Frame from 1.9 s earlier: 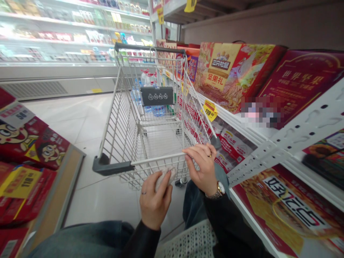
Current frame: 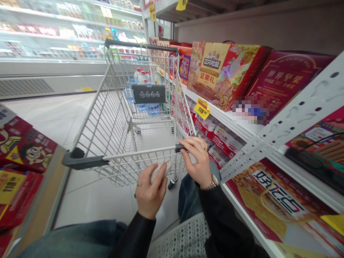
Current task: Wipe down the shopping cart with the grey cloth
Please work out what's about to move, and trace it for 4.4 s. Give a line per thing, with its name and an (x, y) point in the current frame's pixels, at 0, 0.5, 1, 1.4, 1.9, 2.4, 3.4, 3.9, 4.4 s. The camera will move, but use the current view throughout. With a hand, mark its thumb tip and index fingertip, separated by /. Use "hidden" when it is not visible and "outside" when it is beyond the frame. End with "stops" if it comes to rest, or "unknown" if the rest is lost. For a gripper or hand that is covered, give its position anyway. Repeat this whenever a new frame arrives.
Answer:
metal shopping cart: (144, 116) (141, 117) (140, 118) (139, 117) stops
grey cloth: (160, 171) (160, 172) (162, 175) (164, 174) (167, 174) (170, 173) (175, 172) stops
left hand: (162, 176)/(166, 166) (164, 177)/(167, 167) (164, 179)/(168, 169) (166, 179)/(170, 170) (168, 179)/(172, 170) (173, 178)/(177, 169) (175, 178)/(179, 169) (178, 178)/(182, 170) (178, 179)/(182, 170)
right hand: (185, 151)/(179, 144) (181, 154)/(175, 146) (180, 157)/(173, 149) (190, 154)/(185, 147) (188, 155)/(183, 149) (187, 156)/(182, 150) (191, 161)/(180, 152) (192, 161)/(180, 152) unknown

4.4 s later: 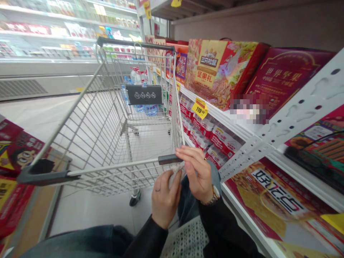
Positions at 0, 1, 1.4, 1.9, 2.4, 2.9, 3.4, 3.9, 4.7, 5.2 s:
metal shopping cart: (130, 121) (129, 120) (129, 120) (129, 120) (129, 120) (134, 116) stops
grey cloth: (175, 176) (163, 179) (157, 181) (156, 181) (155, 180) (149, 175) (143, 173) (137, 172) (131, 176) (129, 178)
left hand: (176, 182)/(180, 173) (166, 185)/(169, 175) (162, 185)/(165, 176) (158, 186)/(160, 176) (158, 184)/(160, 174) (152, 180)/(152, 171) (148, 177)/(148, 167) (143, 178)/(142, 168) (137, 180)/(134, 169) (135, 180)/(130, 170)

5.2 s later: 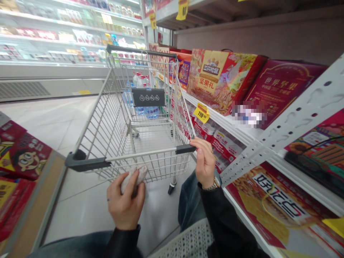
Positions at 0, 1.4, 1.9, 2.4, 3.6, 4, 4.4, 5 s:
grey cloth: (134, 179) (129, 179) (129, 180) (126, 180) (120, 181) (118, 183) (127, 198) (117, 192)
left hand: (140, 182)/(137, 172) (136, 183)/(132, 172) (134, 183)/(130, 173) (133, 184)/(128, 172) (127, 185)/(122, 174) (124, 186)/(120, 175) (128, 198)/(128, 188) (124, 194)/(123, 185)
right hand: (201, 150)/(191, 145) (178, 157)/(173, 147) (170, 155)/(165, 150) (171, 155)/(165, 149) (172, 155)/(166, 149) (172, 155)/(167, 150) stops

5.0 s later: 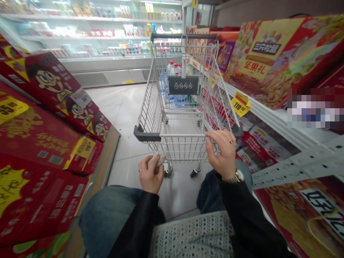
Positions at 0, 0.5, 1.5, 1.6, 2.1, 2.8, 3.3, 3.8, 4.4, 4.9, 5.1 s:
grey cloth: (156, 162) (161, 162) (171, 162) (177, 160) (175, 162) (179, 162) (180, 166) (184, 168) (186, 166) (190, 167) (192, 164)
left hand: (160, 165)/(160, 158) (163, 167)/(163, 159) (174, 166)/(176, 159) (178, 165)/(179, 158) (178, 166)/(179, 159) (180, 168)/(180, 160) (182, 170)/(183, 162) (187, 170)/(188, 164) (189, 170)/(191, 163) (192, 170)/(194, 163) (193, 170)/(196, 162)
right hand: (210, 142)/(205, 137) (210, 143)/(206, 137) (220, 138)/(220, 129) (223, 137)/(224, 129) (220, 139)/(220, 132) (215, 142)/(216, 135) stops

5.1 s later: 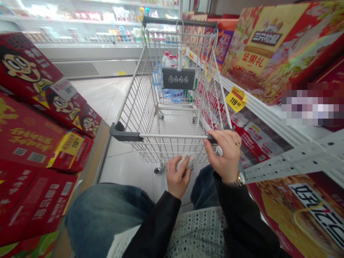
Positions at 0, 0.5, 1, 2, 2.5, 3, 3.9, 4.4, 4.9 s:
grey cloth: (185, 162) (187, 161) (187, 165) (189, 167) (188, 166) (190, 165) (200, 162) (204, 164) (208, 163)
left hand: (186, 167)/(188, 160) (188, 168)/(191, 160) (189, 169)/(192, 162) (191, 169)/(194, 163) (192, 170)/(194, 164) (193, 170)/(196, 162) (201, 170)/(205, 161) (206, 169)/(210, 162) (211, 168)/(213, 161)
right hand: (207, 142)/(207, 134) (207, 142)/(207, 134) (207, 142)/(206, 134) (202, 143)/(202, 135) (199, 144)/(200, 137) (209, 146)/(208, 135) (217, 143)/(218, 137) (217, 142)/(217, 138) (216, 144)/(215, 139)

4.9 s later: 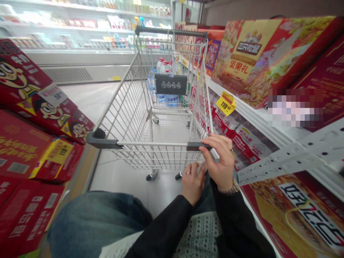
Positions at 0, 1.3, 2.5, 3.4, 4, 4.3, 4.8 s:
grey cloth: (200, 166) (188, 168) (183, 169) (180, 171) (175, 170) stops
left hand: (203, 172)/(205, 164) (190, 174)/(194, 166) (184, 174)/(189, 166) (182, 175)/(186, 168) (178, 174)/(181, 167) (177, 175)/(180, 167) (176, 175)/(178, 167)
right hand: (203, 148)/(202, 143) (203, 149)/(203, 144) (207, 152)/(202, 143) (186, 149)/(183, 143) (188, 149)/(185, 143) stops

